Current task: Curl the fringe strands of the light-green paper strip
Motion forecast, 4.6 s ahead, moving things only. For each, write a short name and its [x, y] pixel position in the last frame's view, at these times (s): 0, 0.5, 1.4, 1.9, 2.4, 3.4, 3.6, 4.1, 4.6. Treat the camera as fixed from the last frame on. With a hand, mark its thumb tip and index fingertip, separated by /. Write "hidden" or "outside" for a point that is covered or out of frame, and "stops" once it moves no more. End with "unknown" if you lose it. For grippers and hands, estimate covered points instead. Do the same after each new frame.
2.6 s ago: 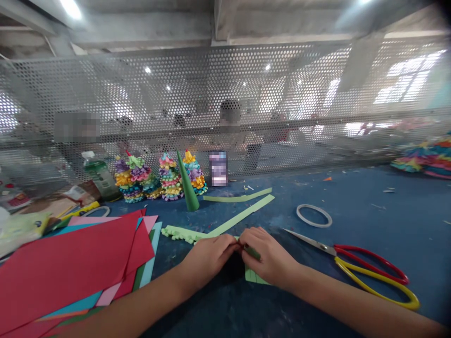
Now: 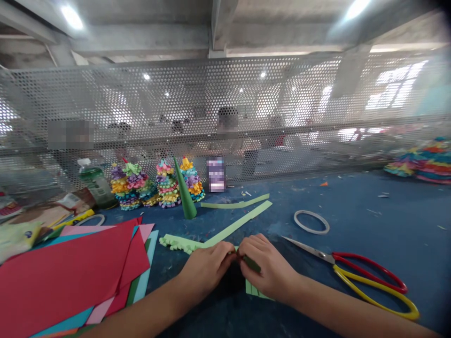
left hand: [232, 255]/[232, 256] [233, 255]/[230, 255] [235, 264]/[232, 270] [238, 256]/[230, 265] [239, 253]/[231, 260] [236, 250]/[231, 258] stops
right hand: [244, 261]/[244, 266] [243, 259]/[242, 263] [244, 262]/[243, 266] [242, 264]/[240, 265] [243, 261]/[242, 264] [239, 256]/[239, 258] [239, 255]/[239, 257] [255, 243]/[245, 252] [247, 244]/[236, 241]

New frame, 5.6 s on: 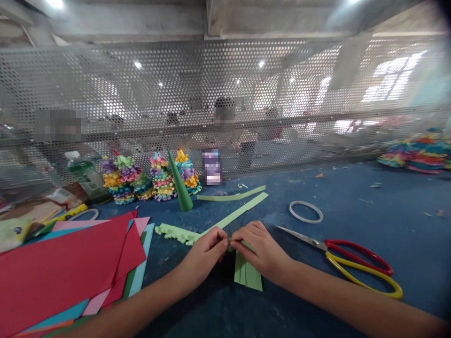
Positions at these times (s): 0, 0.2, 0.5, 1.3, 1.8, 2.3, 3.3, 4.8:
left hand: [230, 239]/[228, 246] [232, 243]/[229, 247] [230, 244]/[227, 249] [230, 242]/[227, 248] [230, 246]/[226, 252] [231, 243]/[228, 248] [231, 236]/[225, 246] [196, 234]/[188, 240]
right hand: [233, 244]/[234, 246] [234, 242]/[236, 246] [236, 246]/[234, 245] [234, 244]/[233, 244] [236, 246]/[235, 252] [236, 245]/[235, 247] [233, 246]/[233, 244] [240, 235]/[240, 238]

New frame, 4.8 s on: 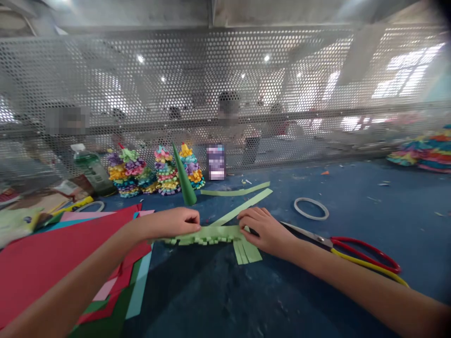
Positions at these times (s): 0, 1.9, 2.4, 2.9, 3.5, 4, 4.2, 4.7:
light-green fringed paper strip: [203, 235] [186, 244] [188, 243] [188, 247] [184, 248] stops
thin green curling tool: [252, 232] [244, 242] [245, 242] [247, 238] hidden hidden hidden [246, 241]
right hand: [244, 229]/[244, 232] [236, 243]/[235, 247] [236, 243]/[236, 247] [237, 244]/[237, 247] [237, 244]/[236, 246] [236, 243]/[237, 248] [238, 241]/[237, 245] [241, 242]/[238, 244]

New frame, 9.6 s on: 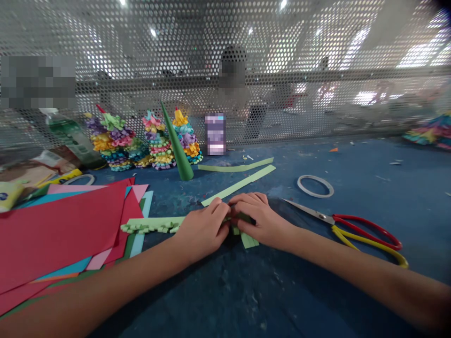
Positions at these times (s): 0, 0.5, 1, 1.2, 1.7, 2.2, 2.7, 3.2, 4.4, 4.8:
light-green fringed paper strip: [180, 223] [180, 223] [178, 218] [178, 218] [186, 217] [187, 217] [185, 216] [186, 216] [185, 220] [184, 220]
thin green curling tool: [245, 218] [250, 221] [242, 234] [244, 228] [250, 212] [250, 212] [248, 211] [248, 212] hidden [250, 216]
left hand: [226, 222]/[225, 218] [224, 220]/[222, 219] [218, 217]/[218, 217] [220, 215]/[219, 214] [232, 216]/[232, 216] [234, 222]/[238, 216] [234, 219]/[231, 221] [235, 222]/[231, 221] stops
right hand: [239, 220]/[236, 222] [238, 226]/[240, 228] [233, 235]/[234, 236] [234, 229]/[234, 231] [237, 213]/[240, 217] [238, 215]/[242, 220] [236, 217]/[238, 219] [236, 218]/[241, 221] [240, 219]/[245, 225] [240, 221]/[241, 224]

